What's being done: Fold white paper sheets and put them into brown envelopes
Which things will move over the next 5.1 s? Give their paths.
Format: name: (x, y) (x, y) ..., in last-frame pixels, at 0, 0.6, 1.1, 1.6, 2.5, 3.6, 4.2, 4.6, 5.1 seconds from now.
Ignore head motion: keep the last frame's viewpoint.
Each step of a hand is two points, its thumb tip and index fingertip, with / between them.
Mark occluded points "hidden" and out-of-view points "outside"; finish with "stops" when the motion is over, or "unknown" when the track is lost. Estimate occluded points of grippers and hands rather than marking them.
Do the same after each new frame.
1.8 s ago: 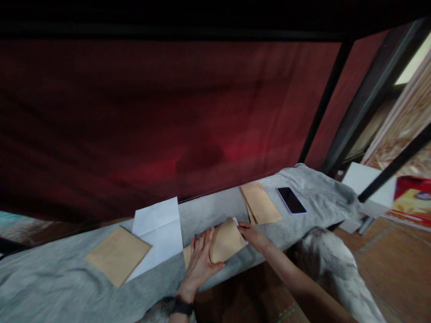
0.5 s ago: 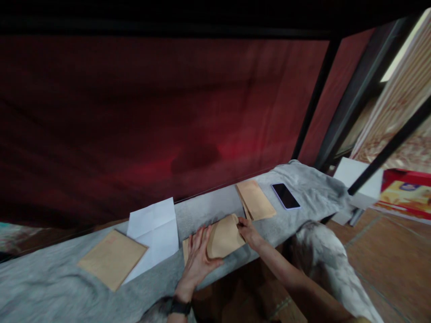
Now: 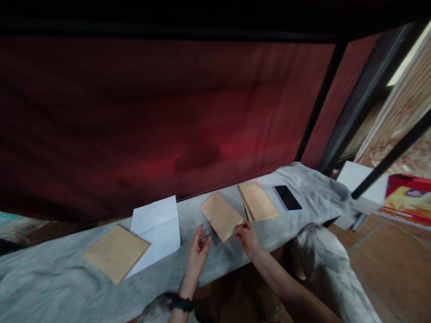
brown envelope: (222, 216) (212, 224) (209, 224) (210, 228) (209, 226) (209, 225) (219, 212) (213, 224) (213, 222)
left hand: (209, 237)/(201, 226) (212, 246)/(205, 231) (206, 247)/(206, 235) (222, 215)/(219, 205) (226, 246)/(223, 231) (208, 251)/(204, 235) (210, 237)/(202, 226) (214, 243)/(209, 230) (219, 241)/(219, 228)
right hand: (235, 227)/(236, 224) (230, 238)/(230, 232) (228, 246)/(221, 240) (229, 246)/(220, 241) (230, 247)/(222, 241) (222, 260)/(219, 244) (226, 229)/(221, 232) (224, 238)/(222, 250) (224, 257)/(220, 242)

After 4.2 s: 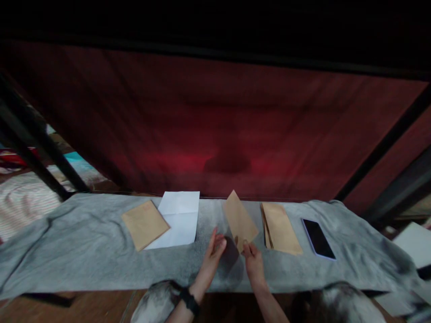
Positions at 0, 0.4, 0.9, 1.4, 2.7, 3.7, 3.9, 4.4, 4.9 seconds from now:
brown envelope: (240, 222) (230, 231) (230, 229) (230, 235) (229, 231) (277, 222) (279, 225) (278, 226) (281, 228)
left hand: (225, 243)/(219, 229) (226, 251)/(224, 236) (231, 251)/(234, 238) (238, 219)/(238, 210) (231, 272)/(237, 256) (226, 252)/(230, 239) (225, 251)/(229, 241) (211, 245)/(211, 231) (189, 241)/(193, 236)
right hand: (243, 243)/(236, 243) (238, 250)/(233, 263) (233, 271)/(232, 253) (233, 271)/(233, 253) (244, 254)/(243, 244) (292, 235)/(288, 235) (294, 241)/(292, 240) (289, 242)/(287, 236) (254, 259)/(249, 252)

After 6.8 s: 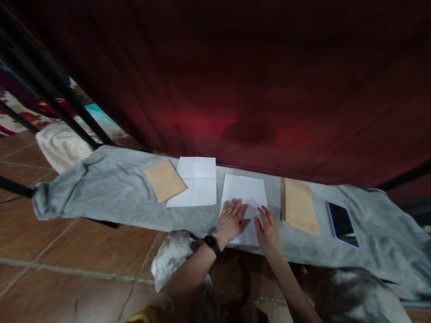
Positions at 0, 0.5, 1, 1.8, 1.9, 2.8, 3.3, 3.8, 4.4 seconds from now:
left hand: (248, 221)/(246, 207) (247, 221)/(246, 207) (255, 244)/(252, 220) (256, 234)/(253, 215) (256, 234)/(253, 214) (249, 224)/(251, 212) (234, 209)/(228, 196) (251, 191)/(247, 181) (234, 193)/(225, 181)
right hand: (257, 220)/(257, 209) (251, 222)/(251, 208) (258, 224)/(254, 213) (233, 194)/(230, 186) (235, 190)/(233, 182) (252, 213)/(247, 203) (252, 215)/(255, 203) stops

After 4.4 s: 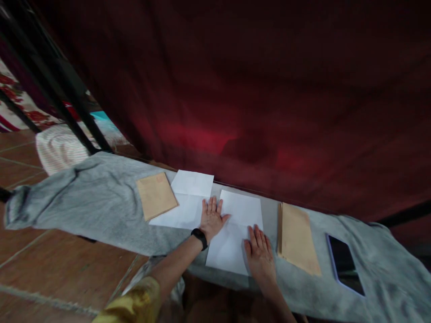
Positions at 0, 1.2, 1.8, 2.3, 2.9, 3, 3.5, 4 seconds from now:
left hand: (228, 214)/(221, 201) (244, 223)/(245, 210) (239, 219)/(238, 207) (248, 253)/(249, 235) (248, 268)/(249, 241) (248, 267)/(249, 242) (248, 266)/(249, 242) (240, 243)/(240, 226)
right hand: (246, 245)/(250, 229) (247, 244)/(251, 229) (247, 242)/(250, 228) (249, 245)/(248, 229) (255, 260)/(256, 242) (257, 265)/(257, 246) (253, 278)/(256, 257) (247, 277)/(253, 256)

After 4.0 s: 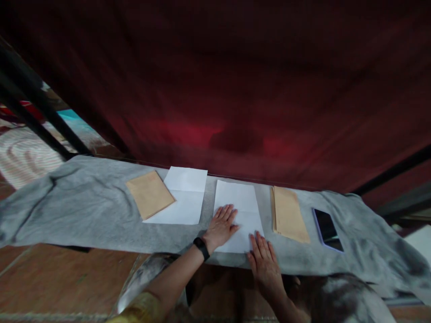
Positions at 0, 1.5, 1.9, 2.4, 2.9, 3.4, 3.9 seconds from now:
left hand: (239, 227)/(237, 212) (243, 261)/(247, 231) (232, 262)/(243, 240) (221, 257)/(237, 242) (218, 238)/(229, 233) (223, 223)/(220, 227) (222, 214)/(220, 210)
right hand: (249, 255)/(252, 237) (249, 254)/(251, 236) (248, 254)/(251, 237) (251, 255)/(251, 239) (256, 256)/(253, 241) (266, 243)/(264, 229) (262, 223)/(259, 222)

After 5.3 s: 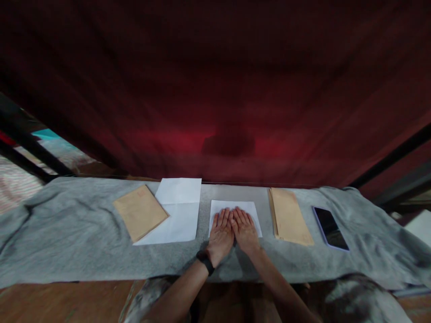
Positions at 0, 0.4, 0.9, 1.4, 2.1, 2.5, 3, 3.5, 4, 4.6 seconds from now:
left hand: (228, 229)/(233, 214) (230, 225)/(226, 211) (227, 224)/(219, 210) (225, 225)/(220, 210) (232, 230)/(231, 215) (236, 236)/(237, 221) (240, 238)/(239, 223) (238, 241)/(240, 224) (230, 236)/(227, 221) (227, 230)/(222, 216)
right hand: (234, 222)/(231, 212) (241, 223)/(244, 210) (249, 224)/(255, 212) (232, 228)/(232, 215) (240, 229)/(243, 215) (243, 229)/(242, 216) (244, 228)/(243, 216) (235, 232)/(232, 219) (238, 230)/(238, 217) (244, 224)/(244, 212)

